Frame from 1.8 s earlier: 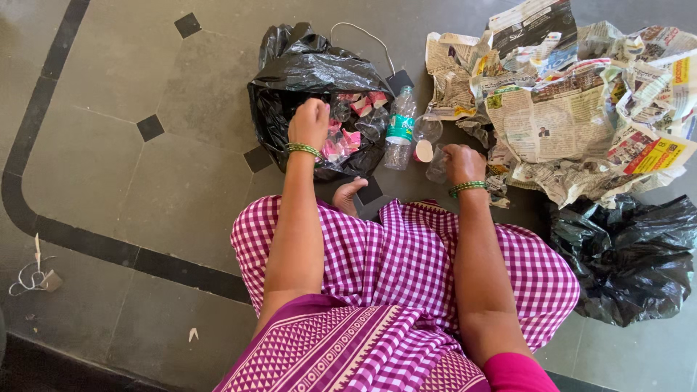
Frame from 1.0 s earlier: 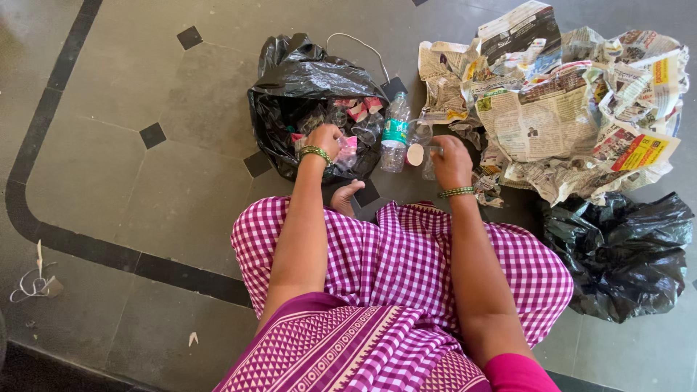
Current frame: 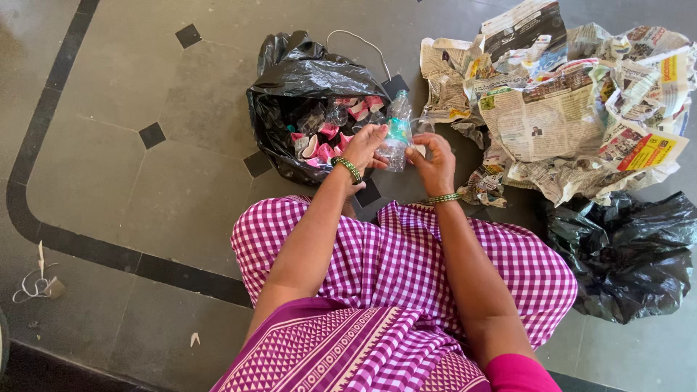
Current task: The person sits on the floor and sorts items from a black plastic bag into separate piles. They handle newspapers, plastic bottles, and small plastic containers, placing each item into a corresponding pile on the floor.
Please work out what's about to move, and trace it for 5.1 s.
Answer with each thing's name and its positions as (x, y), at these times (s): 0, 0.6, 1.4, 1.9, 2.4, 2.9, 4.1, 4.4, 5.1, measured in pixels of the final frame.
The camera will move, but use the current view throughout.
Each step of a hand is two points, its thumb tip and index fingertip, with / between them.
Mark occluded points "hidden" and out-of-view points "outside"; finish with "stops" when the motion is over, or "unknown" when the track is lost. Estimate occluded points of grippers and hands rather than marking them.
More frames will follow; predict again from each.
clear plastic cup: (395, 154) (395, 148) (452, 147) (466, 154) (470, 175) (456, 174) (420, 170) (425, 168) hidden
small pink paper cup: (345, 142) (345, 142) (345, 142) (345, 142) (345, 142) (345, 142) (352, 142) (357, 145) (411, 164)
left hand: (383, 125)/(388, 133) (389, 131)/(398, 142) (387, 192)/(378, 183) (375, 206)/(372, 203) (369, 174)/(369, 171) (281, 177)/(279, 169) (353, 137)/(344, 132) (356, 145)/(345, 144) (403, 157)/(399, 157)
right hand: (407, 150)/(412, 145) (396, 161)/(390, 161) (450, 148)/(465, 141) (465, 156)/(481, 146) (476, 178)/(487, 168) (449, 177)/(453, 170) (410, 179)/(410, 167) (409, 181)/(408, 169) (417, 171)/(422, 162)

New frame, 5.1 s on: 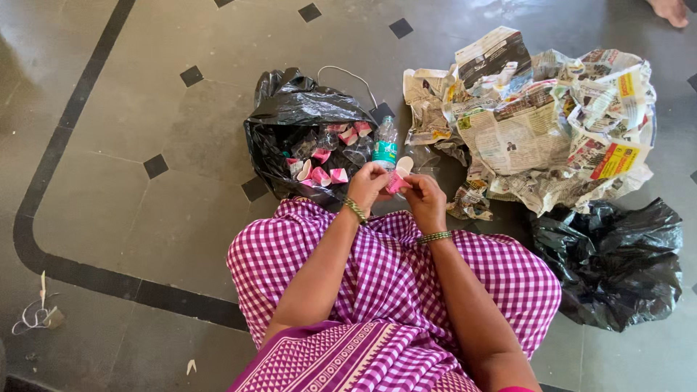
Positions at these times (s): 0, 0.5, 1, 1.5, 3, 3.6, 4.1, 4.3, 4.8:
right hand: (402, 189)/(406, 180) (401, 190)/(407, 175) (402, 191)/(406, 183) (400, 192)/(407, 187) (400, 188)/(424, 163) (402, 182)/(425, 164) (398, 188)/(424, 161) (394, 190)/(420, 159) (389, 193)/(418, 159)

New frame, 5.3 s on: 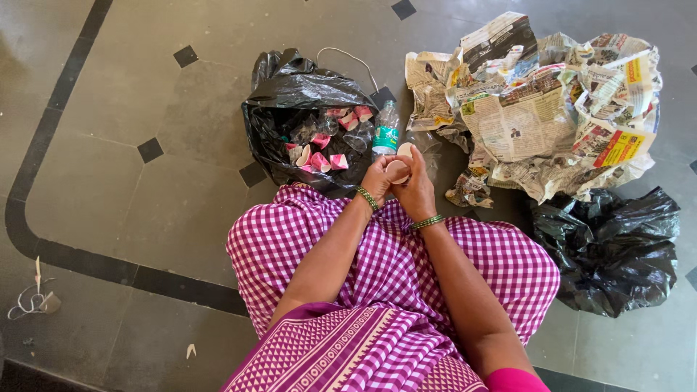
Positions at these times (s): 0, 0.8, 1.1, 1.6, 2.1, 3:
small pink paper cup: (397, 171) (398, 167) (398, 168) (399, 167) (412, 166) (418, 158)
left hand: (406, 168)/(400, 159) (409, 175)/(403, 159) (410, 175)/(402, 159) (408, 174)/(402, 161) (392, 159)/(382, 146) (346, 166)/(347, 158)
right hand: (389, 181)/(418, 147) (393, 183)/(418, 145) (393, 184)/(418, 146) (394, 184)/(417, 146) (402, 177)/(429, 145) (409, 165)/(426, 147)

